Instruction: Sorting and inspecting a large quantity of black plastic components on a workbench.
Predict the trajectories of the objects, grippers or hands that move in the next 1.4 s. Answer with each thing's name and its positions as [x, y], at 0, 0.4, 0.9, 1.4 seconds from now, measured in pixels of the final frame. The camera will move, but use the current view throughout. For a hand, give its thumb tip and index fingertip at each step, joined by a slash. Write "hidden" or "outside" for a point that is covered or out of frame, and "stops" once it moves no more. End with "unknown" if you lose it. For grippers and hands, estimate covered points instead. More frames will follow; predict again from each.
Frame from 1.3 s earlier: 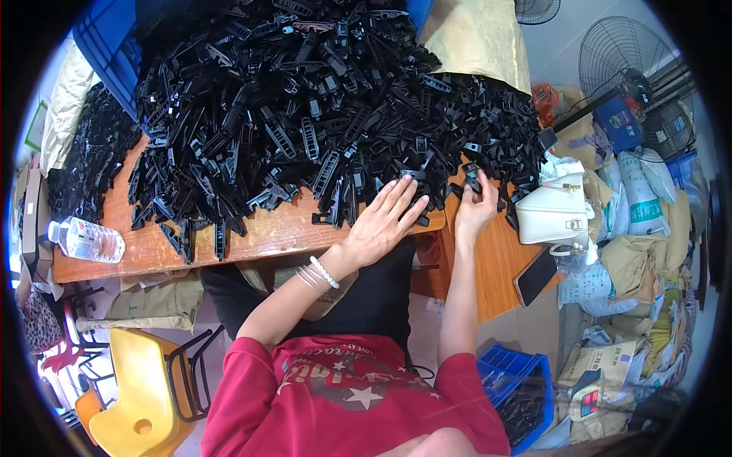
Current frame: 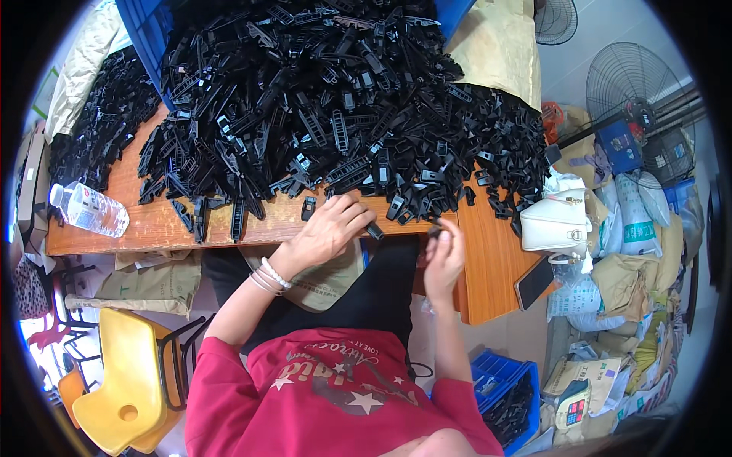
long black plastic clip: [372, 228] [360, 224] [352, 228] [347, 232]
small black plastic piece: [435, 231] [388, 243] [372, 234] hidden
left hand: [357, 231]/[370, 212] [342, 223]/[344, 209] [334, 230]/[336, 217] [334, 234]/[337, 220]
right hand: [443, 231]/[439, 218] [375, 239]/[380, 221] [371, 242]/[375, 226] [353, 243]/[360, 229]

